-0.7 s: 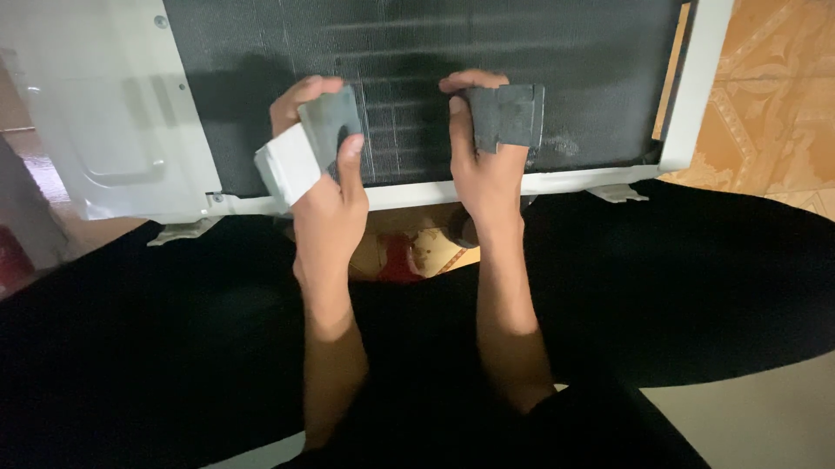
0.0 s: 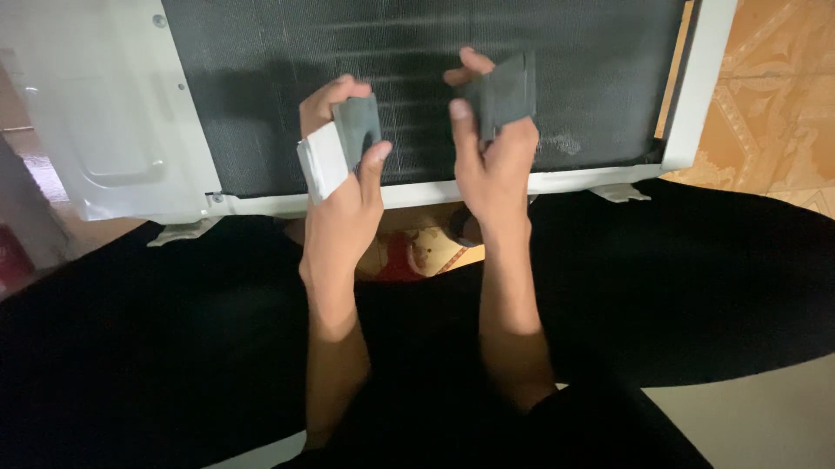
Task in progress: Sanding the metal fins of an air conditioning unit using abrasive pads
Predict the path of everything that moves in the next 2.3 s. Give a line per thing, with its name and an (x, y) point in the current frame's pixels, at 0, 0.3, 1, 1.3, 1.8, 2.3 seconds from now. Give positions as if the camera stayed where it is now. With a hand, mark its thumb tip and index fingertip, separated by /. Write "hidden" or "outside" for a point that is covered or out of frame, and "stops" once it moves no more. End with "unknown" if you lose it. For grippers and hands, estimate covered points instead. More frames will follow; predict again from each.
gray abrasive pad with white tape: (339, 146) (360, 156) (399, 164) (398, 171) (404, 179) (401, 179)
dark gray abrasive pad: (501, 96) (646, 111) (638, 105) (648, 115) (656, 127) (644, 129)
left hand: (388, 143)/(351, 84) (418, 151)/(384, 97) (470, 165)/(420, 102) (470, 169)/(422, 103) (484, 175)/(431, 109) (478, 180)/(424, 110)
right hand: (458, 105)/(469, 56) (603, 106)/(626, 74) (562, 94)/(614, 69) (570, 109)/(653, 75) (586, 110)/(632, 92) (576, 115)/(625, 102)

